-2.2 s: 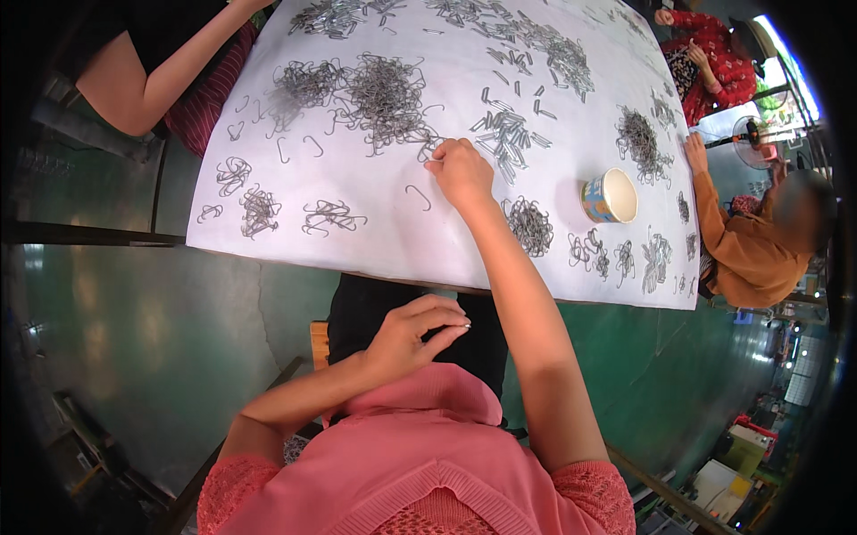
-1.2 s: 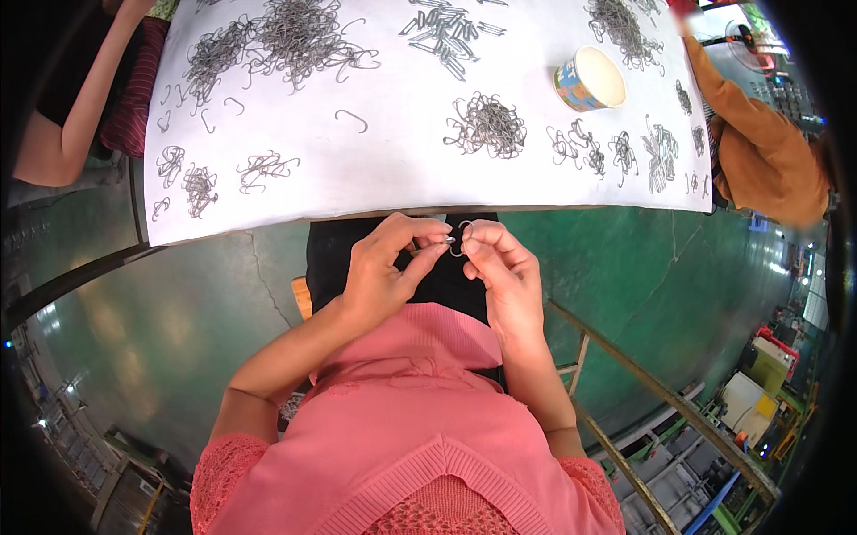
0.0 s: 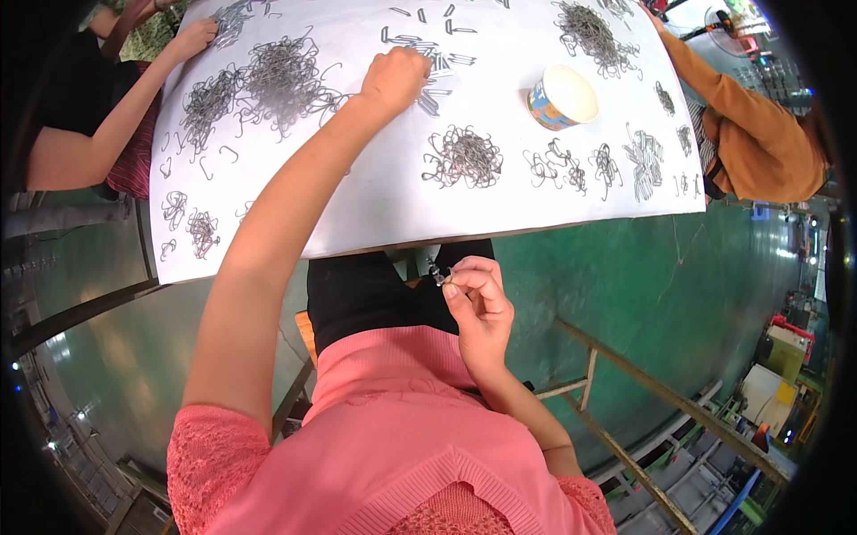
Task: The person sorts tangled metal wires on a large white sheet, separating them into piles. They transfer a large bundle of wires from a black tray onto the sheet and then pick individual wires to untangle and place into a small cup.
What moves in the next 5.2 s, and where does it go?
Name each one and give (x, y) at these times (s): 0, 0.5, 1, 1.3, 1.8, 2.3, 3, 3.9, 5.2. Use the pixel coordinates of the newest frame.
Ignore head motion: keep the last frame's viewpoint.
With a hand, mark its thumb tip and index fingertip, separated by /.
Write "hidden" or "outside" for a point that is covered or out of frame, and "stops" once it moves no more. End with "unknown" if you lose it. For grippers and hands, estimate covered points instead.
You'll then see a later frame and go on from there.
chain of metal links: (435, 272) (431, 268) (423, 280) (405, 276) (415, 289) (415, 293) (421, 268) (426, 286) (424, 262)
curved wire hook: (446, 280) (444, 275) (426, 277) hidden hidden hidden hidden hidden hidden
narrow metal link: hidden (425, 86) (427, 251) (413, 272) (421, 285) (420, 291) (425, 289) (431, 284) hidden
curved wire hook: hidden hidden hidden hidden (336, 96) (354, 124) hidden hidden hidden
curved wire hook: hidden hidden hidden hidden hidden hidden hidden (387, 161) (434, 272)
left hand: (421, 78)/(420, 75) (415, 94)/(416, 79) (420, 262)/(418, 255) (411, 282)/(406, 268) (419, 295)/(416, 283) (415, 298)/(413, 288) (419, 296)/(419, 286) (428, 290)/(426, 280) (410, 93)/(414, 81)
right hand: (443, 290)/(448, 282) (441, 285)/(446, 278) (426, 283)/(431, 275) (437, 254)/(440, 231) (334, 101)/(345, 95) (351, 125)/(355, 125) (619, 176)/(631, 168) (392, 169)/(394, 169) (436, 280)/(442, 274)

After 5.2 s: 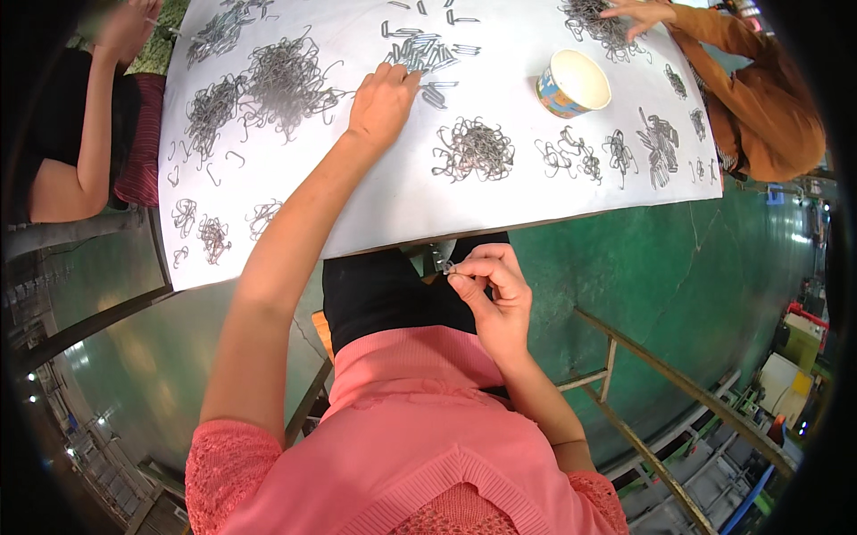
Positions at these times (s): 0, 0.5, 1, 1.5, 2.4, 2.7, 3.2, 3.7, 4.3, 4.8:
chain of metal links: (438, 259) (427, 260) (419, 269) (420, 266) (425, 278) (429, 277) (430, 278) (430, 266) (439, 261) (440, 261)
curved wire hook: (449, 269) (432, 260) (424, 266) hidden hidden hidden hidden hidden hidden hidden
narrow metal link: hidden (417, 191) (421, 248) (426, 264) (430, 275) (434, 274) (435, 275) (435, 263) (442, 258) hidden
curved wire hook: hidden hidden hidden hidden hidden hidden hidden (393, 172) (453, 247) (452, 268)
left hand: (416, 87)/(419, 75) (415, 205)/(417, 194) (413, 259)/(415, 247) (417, 276)/(418, 265) (427, 287)/(427, 275) (429, 284)/(428, 273) (431, 287)/(428, 274) (428, 273)/(428, 264) (438, 269)/(437, 247) (446, 89)/(446, 80)
right hand: (451, 278)/(456, 271) (433, 270)/(438, 264) (424, 273)/(429, 260) (371, 111)/(383, 109) (364, 80)/(344, 79) (362, 107)/(350, 105) (322, 166)/(323, 161) (399, 170)/(401, 168) (460, 249)/(458, 248) (454, 278)/(456, 272)

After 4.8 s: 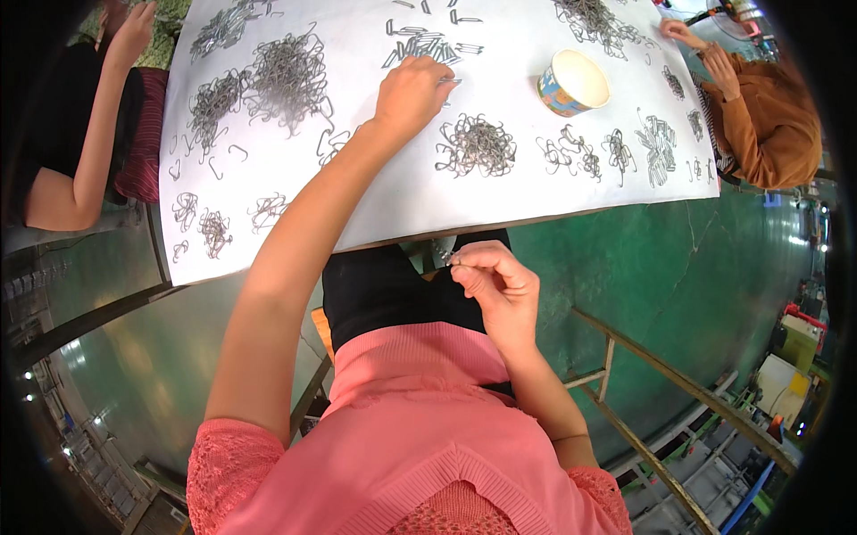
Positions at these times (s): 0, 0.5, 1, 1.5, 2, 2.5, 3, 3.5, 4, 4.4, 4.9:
chain of metal links: (443, 254) (433, 254) (427, 254) (415, 256) (425, 268) (427, 269) (425, 270) (426, 267) (428, 252) (439, 258) (446, 257)
curved wire hook: (455, 261) (439, 251) (430, 250) hidden hidden hidden hidden hidden hidden hidden hidden
narrow metal link: (449, 80) (441, 160) (428, 223) (421, 252) (429, 265) (431, 266) (430, 267) (431, 264) (433, 248) (447, 257) hidden
tangled wire hooks: hidden hidden hidden (308, 126) (306, 124) (379, 104) (299, 93) hidden hidden hidden hidden
curved wire hook: hidden hidden hidden hidden hidden hidden hidden (337, 148) (437, 257) (460, 251) (461, 266)
left hand: (448, 86)/(448, 78) (437, 172)/(436, 167) (420, 233)/(420, 226) (415, 264)/(414, 251) (424, 277)/(423, 264) (426, 277)/(425, 265) (426, 277)/(426, 265) (427, 274)/(424, 263) (425, 259)/(425, 243) (431, 253)/(428, 230) (439, 92)/(438, 83)
right hand: (457, 271)/(459, 265) (442, 260)/(445, 252) (431, 258)/(436, 250) (439, 223)/(441, 214) (331, 138)/(331, 137) (424, 108)/(423, 102) (312, 95)/(311, 91) (340, 157)/(343, 151) (447, 246)/(445, 242) (462, 254)/(463, 253) (466, 271)/(468, 268)

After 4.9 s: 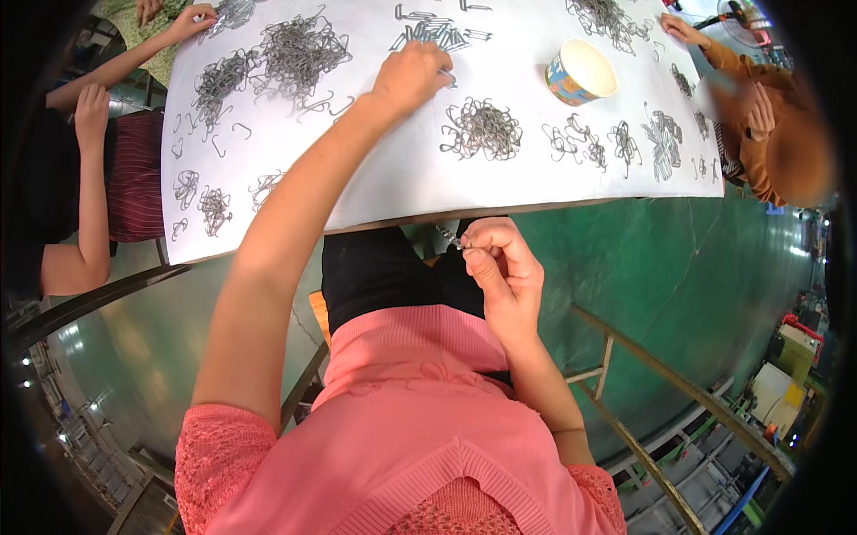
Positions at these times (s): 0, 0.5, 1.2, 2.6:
chain of metal links: (449, 237) (445, 238) (434, 228) (429, 257)
curved wire hook: (463, 246) (471, 237) (444, 221) hidden
narrow metal link: hidden (417, 93) (438, 169) (434, 254)
left hand: (446, 77)/(445, 68) (414, 100)/(411, 92) (434, 174)/(437, 167) (430, 265)/(428, 254)
right hand: (468, 251)/(470, 248) (475, 245)/(474, 243) (447, 231)/(456, 220) (476, 111)/(476, 108)

